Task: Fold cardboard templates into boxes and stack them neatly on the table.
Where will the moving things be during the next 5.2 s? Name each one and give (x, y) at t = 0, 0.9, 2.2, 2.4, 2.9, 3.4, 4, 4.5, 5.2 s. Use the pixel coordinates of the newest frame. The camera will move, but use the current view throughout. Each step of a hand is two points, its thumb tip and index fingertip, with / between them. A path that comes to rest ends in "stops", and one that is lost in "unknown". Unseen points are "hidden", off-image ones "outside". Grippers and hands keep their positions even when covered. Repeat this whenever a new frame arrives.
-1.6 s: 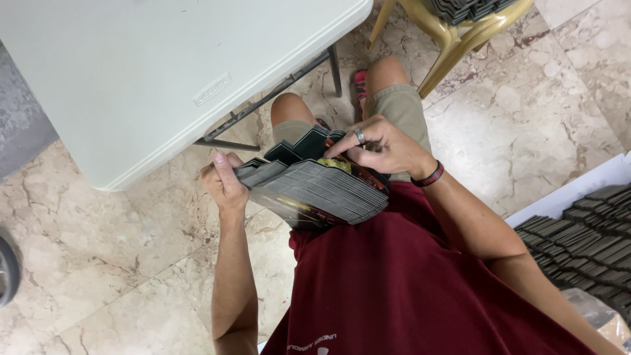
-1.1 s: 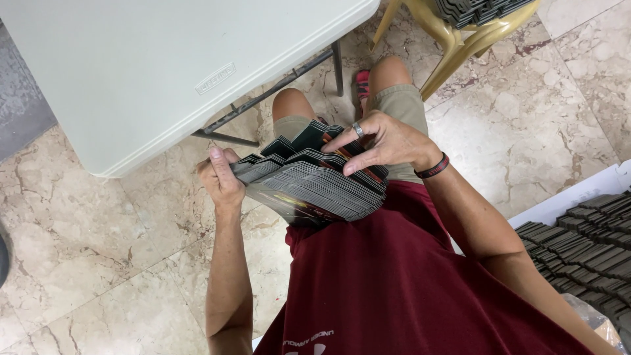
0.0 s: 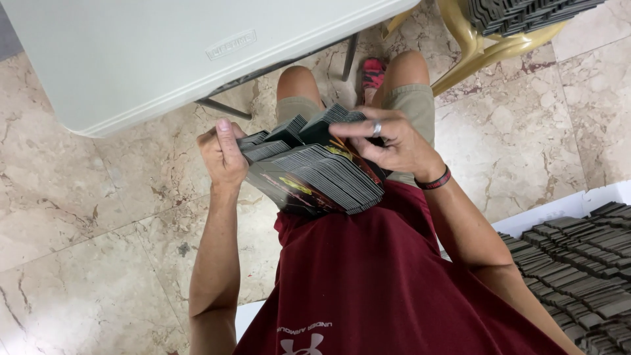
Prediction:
left hand: (218, 121)/(246, 147) (219, 121)/(245, 149) (228, 126)/(250, 143) (228, 126)/(251, 142) (229, 127)/(252, 143) (232, 125)/(251, 143) (234, 125)/(255, 142) stops
right hand: (352, 145)/(338, 128) (344, 145)/(328, 138) (340, 176)/(326, 145) (342, 176)/(327, 144) (339, 148)/(330, 133) (338, 178)/(324, 140) (341, 171)/(321, 144) (335, 176)/(324, 143) (334, 161)/(319, 144)

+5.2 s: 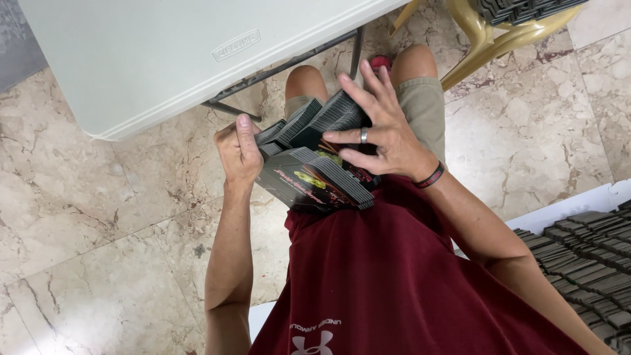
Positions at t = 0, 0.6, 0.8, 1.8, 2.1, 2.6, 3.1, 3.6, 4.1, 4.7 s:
bundle of dark printed cardboard box templates: (317, 156) (319, 156) (318, 156) (318, 155) (317, 156) (317, 155) (325, 154) (337, 160) (361, 124) (321, 151)
single dark printed cardboard box template: hidden hidden hidden hidden hidden hidden hidden hidden (364, 168) (409, 81)
left hand: (243, 120)/(263, 138) (244, 119)/(262, 136) (243, 119)/(261, 137) (245, 120)/(264, 137) (247, 119)/(265, 136) (247, 120)/(264, 140) (244, 114)/(268, 132) (273, 90)/(276, 115) (297, 67)/(289, 91) (306, 127)/(292, 85)
right hand: (338, 152)/(323, 136) (340, 169)/(327, 135) (335, 153)/(325, 133) (331, 157)/(320, 138) (331, 149)/(317, 142) (331, 173)/(320, 139) (335, 165)/(326, 144) (360, 144)/(350, 129) (368, 164)/(356, 159) (527, 95)/(511, 91)

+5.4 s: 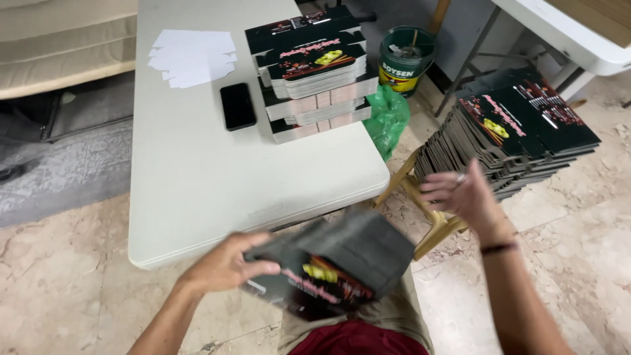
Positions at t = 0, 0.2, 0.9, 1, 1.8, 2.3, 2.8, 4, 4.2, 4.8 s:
bundle of dark printed cardboard box templates: (325, 268) (318, 169) (304, 151) (304, 151) (309, 24) (313, 39) (313, 45) stops
left hand: (273, 267)/(279, 250) (264, 208)/(255, 190) (267, 189)/(238, 168) (265, 189)/(237, 167) (253, 42)/(249, 21) (272, 62)/(262, 64) (339, 167)/(372, 150) (430, 127)/(421, 163) (447, 161)/(447, 130) (453, 216)/(439, 208)
right hand: (483, 160)/(430, 170) (389, 200)/(384, 142) (345, 169)/(365, 137) (353, 165)/(367, 137) outside (367, 32)/(383, 48) (426, 129)/(433, 113) (535, 165)/(537, 163) (575, 122)/(583, 108) (570, 105)/(584, 111)

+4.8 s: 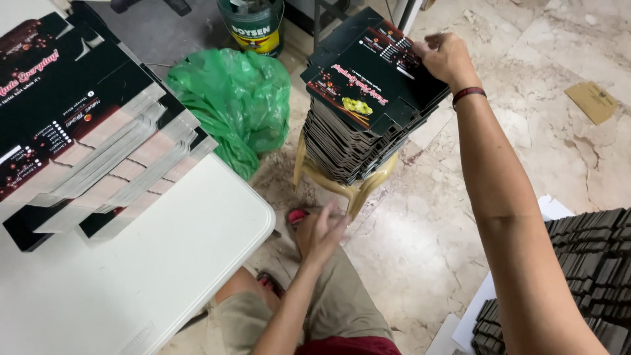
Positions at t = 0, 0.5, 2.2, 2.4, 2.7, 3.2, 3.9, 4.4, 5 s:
second bundle of dark printed cardboard box templates: (375, 77) (373, 71) (373, 69) (382, 64) (385, 61) (172, 179) (164, 208) (158, 205) (151, 217)
left hand: (348, 214)/(337, 200) (368, 112)/(327, 97) (363, 110)/(325, 98) (362, 109)/(327, 96) (349, 112)/(325, 106) (97, 240)/(74, 212) (90, 272)/outside (93, 272)/(60, 269) (68, 288)/(47, 265)
right hand: (412, 41)/(427, 40) (391, 54)/(420, 47) unknown

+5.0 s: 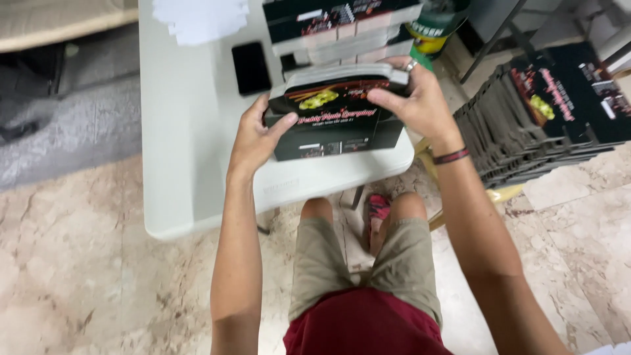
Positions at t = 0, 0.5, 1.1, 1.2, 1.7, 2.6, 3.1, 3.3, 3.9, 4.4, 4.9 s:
second bundle of dark printed cardboard box templates: (337, 110) (340, 124) (342, 131) (339, 135) (356, 221) (341, 261) (340, 284) (344, 294) stops
left hand: (293, 117)/(285, 98) (311, 117)/(295, 108) (312, 122)/(301, 115) (313, 135)/(296, 120) (332, 223)/(315, 215) (325, 267)/(316, 254) (276, 269)/(266, 256) (310, 234)/(309, 232) (295, 230)/(298, 254) (284, 232)/(291, 260) (281, 234)/(289, 262)
right hand: (371, 98)/(384, 78) (392, 66)/(402, 94) (319, 132)/(350, 105) (323, 145)/(353, 120) (384, 219)/(407, 221) (351, 223)/(372, 223) (328, 251)/(354, 239) (318, 264)/(343, 254) (334, 271)/(350, 254) (380, 306)/(368, 289) (379, 296)/(367, 283)

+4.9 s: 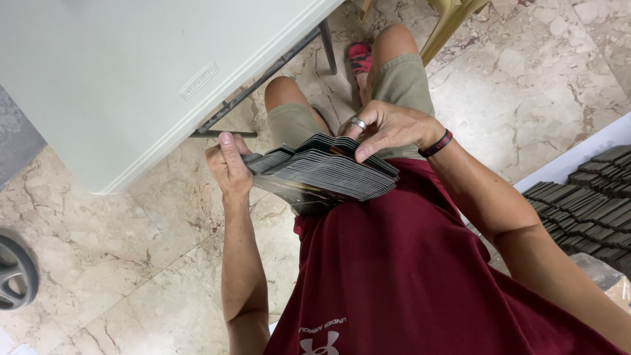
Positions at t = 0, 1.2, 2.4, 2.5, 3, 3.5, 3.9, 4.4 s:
second bundle of dark printed cardboard box templates: (320, 173) (309, 158) (306, 158) (306, 158) (302, 159) (305, 159) (301, 158) (300, 158)
right hand: (356, 163)/(340, 154) (337, 141)/(317, 132) (332, 157)/(310, 130) (333, 155)/(311, 130) (326, 132)/(305, 135) (326, 156)/(307, 134) (319, 125)/(301, 128) (323, 160)/(301, 129)

